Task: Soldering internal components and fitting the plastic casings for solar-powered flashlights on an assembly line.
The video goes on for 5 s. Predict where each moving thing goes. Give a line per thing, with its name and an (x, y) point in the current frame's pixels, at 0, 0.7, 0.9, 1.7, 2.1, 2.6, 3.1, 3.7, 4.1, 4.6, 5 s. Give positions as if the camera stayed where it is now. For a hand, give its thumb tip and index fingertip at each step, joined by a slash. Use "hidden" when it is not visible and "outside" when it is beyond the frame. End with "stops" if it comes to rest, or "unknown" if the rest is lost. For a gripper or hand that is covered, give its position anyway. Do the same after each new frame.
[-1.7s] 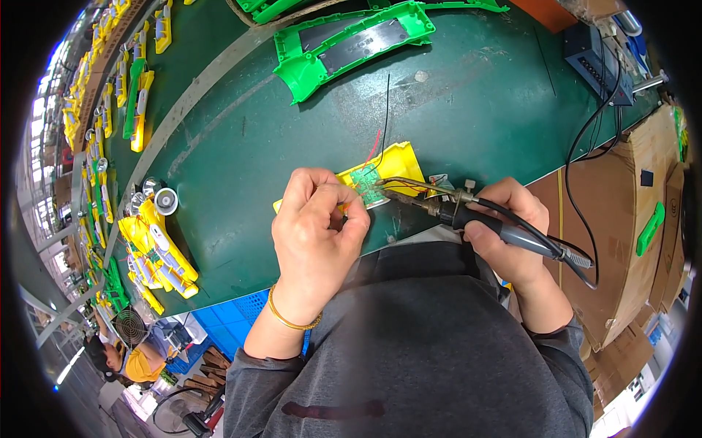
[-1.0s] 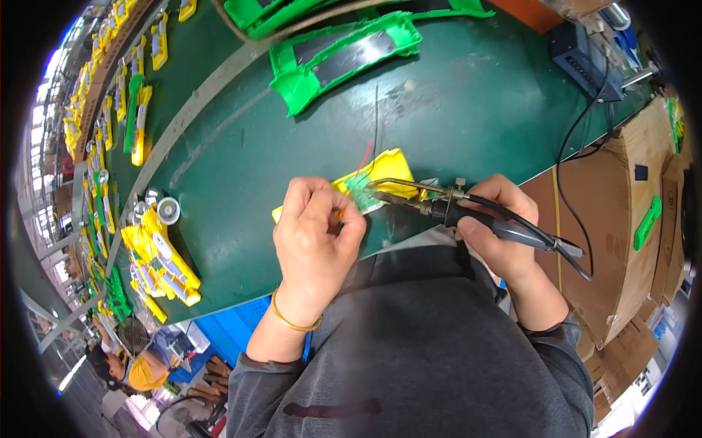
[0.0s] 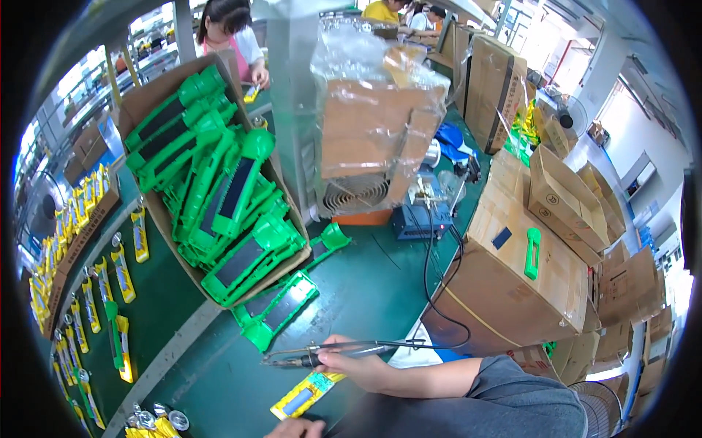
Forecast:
soldering iron with solder feed tube: (320, 358) (322, 351) (334, 352) (377, 357) (373, 357) (377, 348) (376, 354) (384, 338) (389, 300) (390, 296) (397, 287)
yellow flashlight half with circuit board: (307, 392) (310, 381) (317, 382) (316, 382) (315, 381) (315, 380) (315, 380) (316, 380) (318, 378) (311, 388) (311, 388)
left hand: (324, 427)/(315, 423) (311, 394)/(309, 385) (316, 394)/(315, 390) stops
right hand: (322, 355)/(321, 356) (323, 348)/(320, 349) (338, 348)/(331, 348) (381, 361)/(378, 350) (377, 362)/(375, 350) (379, 350)/(376, 343) (379, 357)/(376, 348) (383, 336)/(382, 330) (397, 295)/(386, 297) (401, 290)/(389, 288) (409, 281)/(397, 277)

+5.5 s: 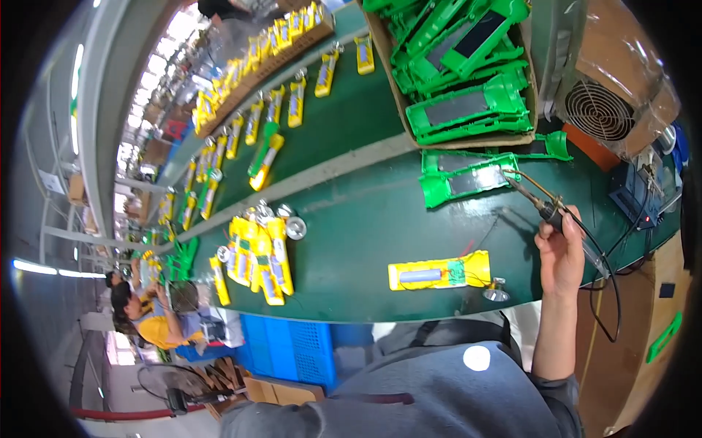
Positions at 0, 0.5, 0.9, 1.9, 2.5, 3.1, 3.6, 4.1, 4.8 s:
soldering iron with solder feed tube: (555, 219) (567, 223) (571, 248) (566, 236) (522, 252) (500, 273) (490, 275) stops
green casing with solar panel: (473, 181) (473, 181) (484, 170) (458, 262) stops
left hand: (334, 372)/(335, 368) (414, 207)/(431, 194) (468, 200)/(481, 199) (495, 240)/(498, 228) (421, 263)/(423, 258) (420, 264)/(421, 265) stops
right hand: (567, 216)/(561, 208) (579, 225)/(571, 219) (585, 246)/(577, 239) (579, 238)/(569, 228) (532, 249)/(526, 247) (495, 275)/(505, 268) (487, 281)/(496, 273) (481, 277)/(490, 270) (483, 278)/(490, 271)

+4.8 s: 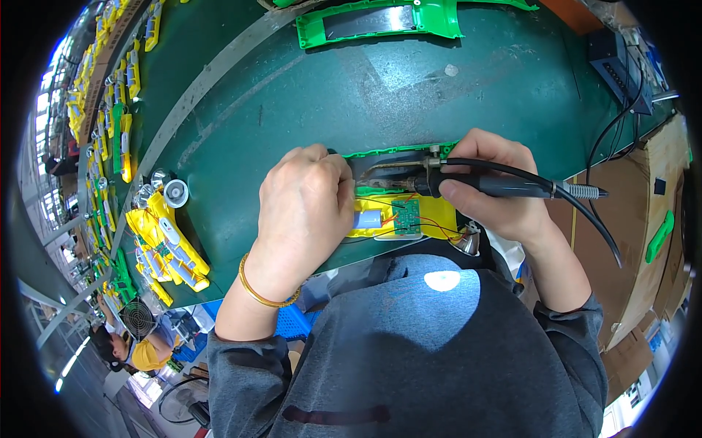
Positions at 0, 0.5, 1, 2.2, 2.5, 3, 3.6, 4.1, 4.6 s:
soldering iron with solder feed tube: (452, 184) (499, 166) (500, 158) (553, 152) (548, 166) (521, 161) (514, 161) (513, 158) (558, 125)
left hand: (339, 183)/(338, 184) (338, 184)/(337, 185) (335, 183)/(335, 179) (406, 177)/(410, 166) (406, 171)/(405, 173) (409, 171)/(402, 176) (410, 173)/(403, 179) (404, 177)/(404, 174) (412, 174)/(403, 182)
right hand: (447, 191)/(456, 177) (506, 170)/(508, 159) (512, 155)/(507, 150) (570, 151)/(558, 140) (548, 168)/(550, 156) (521, 171)/(526, 153) (515, 176)/(521, 158) (512, 171)/(518, 154) (570, 117)/(554, 117)

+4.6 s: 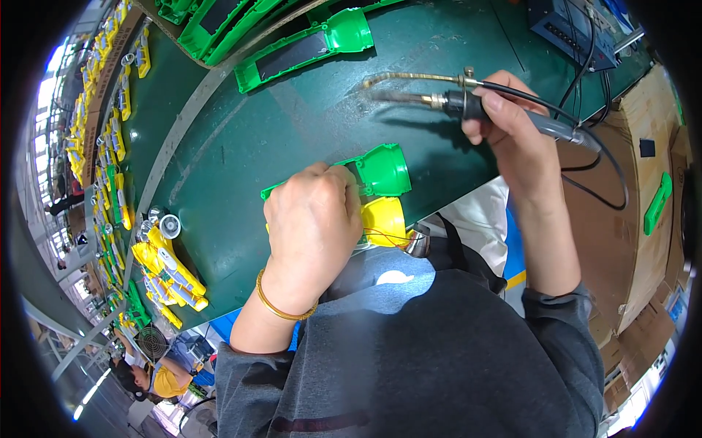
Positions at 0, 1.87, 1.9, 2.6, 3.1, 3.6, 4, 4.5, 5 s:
soldering iron with solder feed tube: (480, 107) (467, 103) (467, 100) (505, 123) (502, 94) (506, 107) (472, 151) (306, 172) (324, 170)
yellow flashlight half with circuit board: (367, 224) (142, 97) (142, 97) (133, 147) stops
green casing with solar panel: (351, 174) (128, 104) (129, 107) (123, 146) stops
yellow flashlight half with circuit board: hidden (164, 0) (164, 0) outside (88, 177) (136, 281) (263, 230) (284, 222) (299, 222)
yellow flashlight half with circuit board: hidden (142, 21) (142, 21) (161, 13) (88, 165) (138, 278) hidden hidden hidden
left hand: (345, 188)/(339, 196) (150, 132)/(127, 122) (147, 128)/(125, 120) (188, 2)/(174, 14) (139, 161)/(117, 163) (164, 281)/(147, 283) (276, 238)/(255, 218) (309, 221)/(296, 212) (324, 226)/(317, 222)
right hand: (490, 95)/(477, 100) (482, 96)/(476, 101) (479, 95)/(473, 101) (517, 123)/(513, 119) (522, 104)/(505, 97) (524, 115)/(509, 99) (506, 172)/(482, 131) (313, 172)/(312, 163) (347, 167)/(334, 160)

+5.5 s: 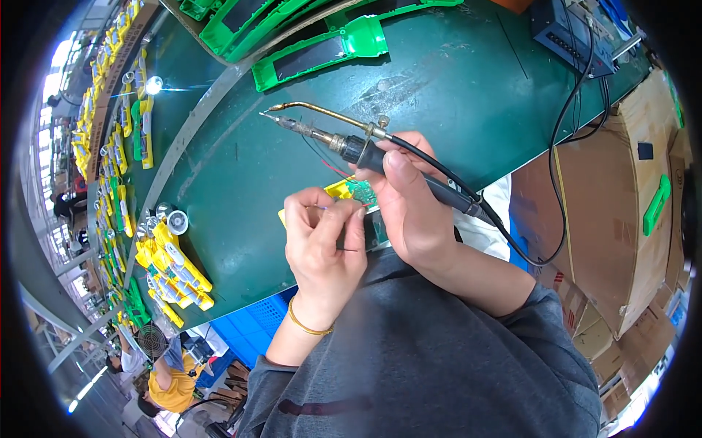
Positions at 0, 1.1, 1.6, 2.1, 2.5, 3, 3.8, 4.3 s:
soldering iron with solder feed tube: (375, 158) (448, 229) (463, 224) (382, 163) (377, 164) (402, 145) (471, 210) (463, 210)
yellow flashlight half with circuit board: (349, 195) (352, 189) (353, 191) (355, 196) (354, 197) (362, 186) stops
left hand: (356, 215)/(353, 210) (350, 207)/(346, 208) (345, 204)/(342, 204) (355, 222)/(346, 211) (350, 251)/(346, 240) (349, 211)/(358, 201) (352, 209)/(350, 203) (358, 207)/(355, 203)
right hand: (396, 157)/(382, 149) (446, 244)/(459, 223) (465, 234)/(477, 212) (394, 171)/(386, 153) (389, 166)/(380, 151) (429, 149)/(412, 137) (475, 221)/(486, 200) (467, 222)/(478, 202)

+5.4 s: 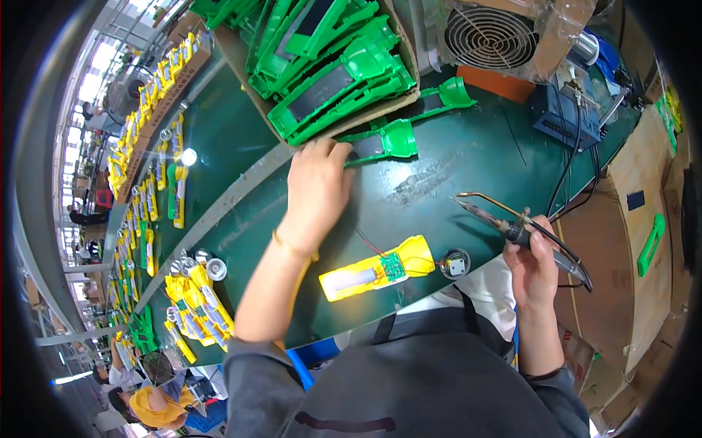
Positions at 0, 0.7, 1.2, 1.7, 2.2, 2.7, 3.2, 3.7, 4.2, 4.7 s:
soldering iron with solder feed tube: (522, 237) (494, 200) (418, 187) (438, 226) (417, 251) (414, 249) (419, 245) (414, 250) (427, 245) (445, 234)
green casing with solar panel: (364, 146) (377, 223) (367, 227) (382, 244) stops
left hand: (349, 166)/(348, 156) (363, 224)/(358, 218) (340, 247)/(340, 240) (341, 258)/(343, 256) stops
right hand: (538, 231)/(527, 229) (516, 195)/(498, 188) (427, 180)/(420, 183) (443, 221)/(444, 218) (414, 255)/(422, 244) (413, 252)/(421, 242) (417, 248)/(425, 239) (413, 251)/(421, 244) (425, 247)/(430, 237) (448, 233)/(448, 227)

